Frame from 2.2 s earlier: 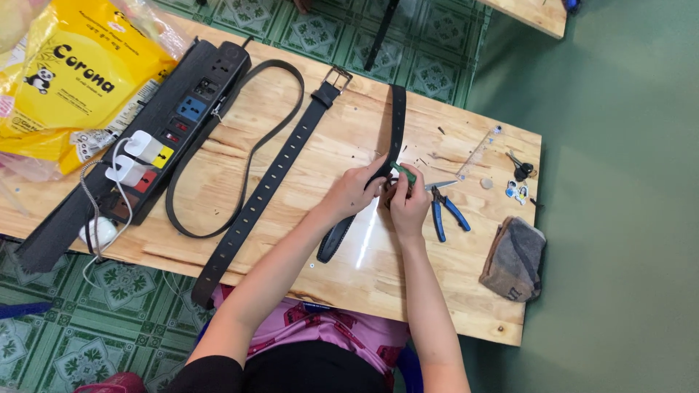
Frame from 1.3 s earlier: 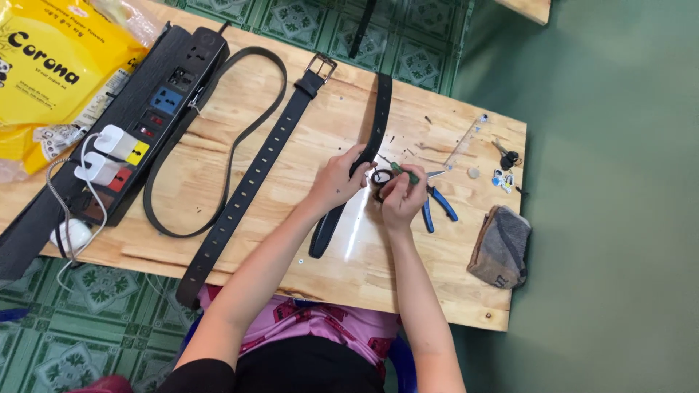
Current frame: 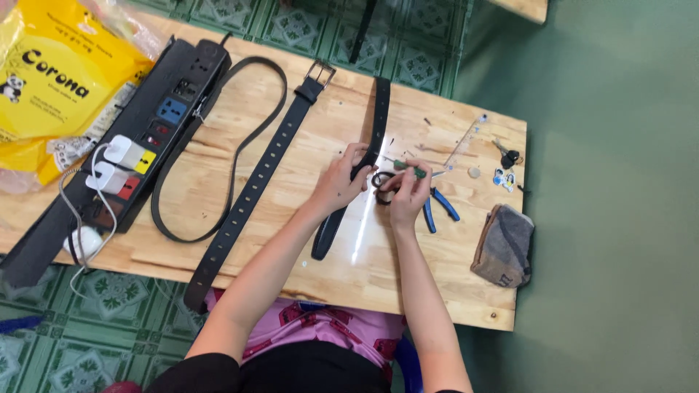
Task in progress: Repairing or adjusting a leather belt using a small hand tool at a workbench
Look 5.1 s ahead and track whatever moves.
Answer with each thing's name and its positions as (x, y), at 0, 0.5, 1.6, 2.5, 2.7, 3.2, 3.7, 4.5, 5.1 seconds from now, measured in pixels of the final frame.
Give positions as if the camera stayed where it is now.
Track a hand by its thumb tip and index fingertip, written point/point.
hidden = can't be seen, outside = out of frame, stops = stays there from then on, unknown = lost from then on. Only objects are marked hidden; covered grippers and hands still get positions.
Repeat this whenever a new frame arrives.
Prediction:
small green-handled screwdriver: (404, 166) (399, 165) (397, 162) (401, 166) (403, 172) (395, 167) (395, 168) (388, 163) (404, 181)
left hand: (367, 168)/(370, 149) (365, 166)/(368, 150) (366, 162)/(366, 143) (377, 170)/(379, 144) (370, 162)/(373, 132) (366, 163)/(371, 148) (362, 162)/(369, 151) (368, 169)/(378, 149) (363, 153)/(370, 146)
right hand: (414, 168)/(407, 161) (417, 170)/(404, 163) (405, 164)/(402, 158) (396, 160)/(400, 164) (396, 167)/(403, 174) (390, 163)/(396, 167) (390, 165)/(394, 168) (384, 161)/(388, 157) (404, 182)/(405, 176)

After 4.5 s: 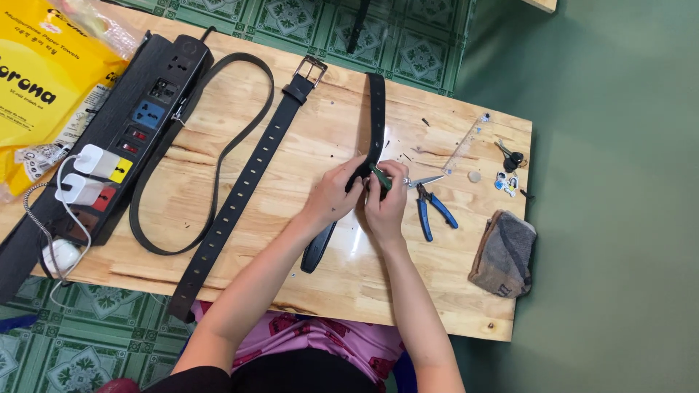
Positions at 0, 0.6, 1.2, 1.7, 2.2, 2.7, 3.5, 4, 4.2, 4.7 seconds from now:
black leather belt strap without buckle: (359, 174) (345, 169) (351, 170) (350, 172) (357, 174) (356, 173) (339, 176) (345, 176) (348, 178) (354, 180)
small green-handled screwdriver: (379, 175) (396, 195) (384, 181) (394, 193) (376, 181) (383, 180) (394, 186) (393, 196) (389, 189) (381, 183)
left hand: (359, 179)/(370, 157) (353, 163)/(361, 155) (359, 167)/(367, 149) (359, 169)/(366, 148) (362, 174)/(371, 152) (361, 172)/(369, 151) (344, 164)/(353, 143) (360, 171)/(370, 143) (362, 175)/(373, 149) (362, 183)/(375, 158)
right hand: (375, 172)/(380, 167) (396, 196)/(397, 188) (377, 176)/(380, 172) (394, 197)/(395, 192) (369, 174)/(371, 169) (375, 174)/(375, 169) (393, 185)/(394, 186) (388, 196)/(395, 194) (384, 183)/(383, 184) (371, 174)/(373, 168)

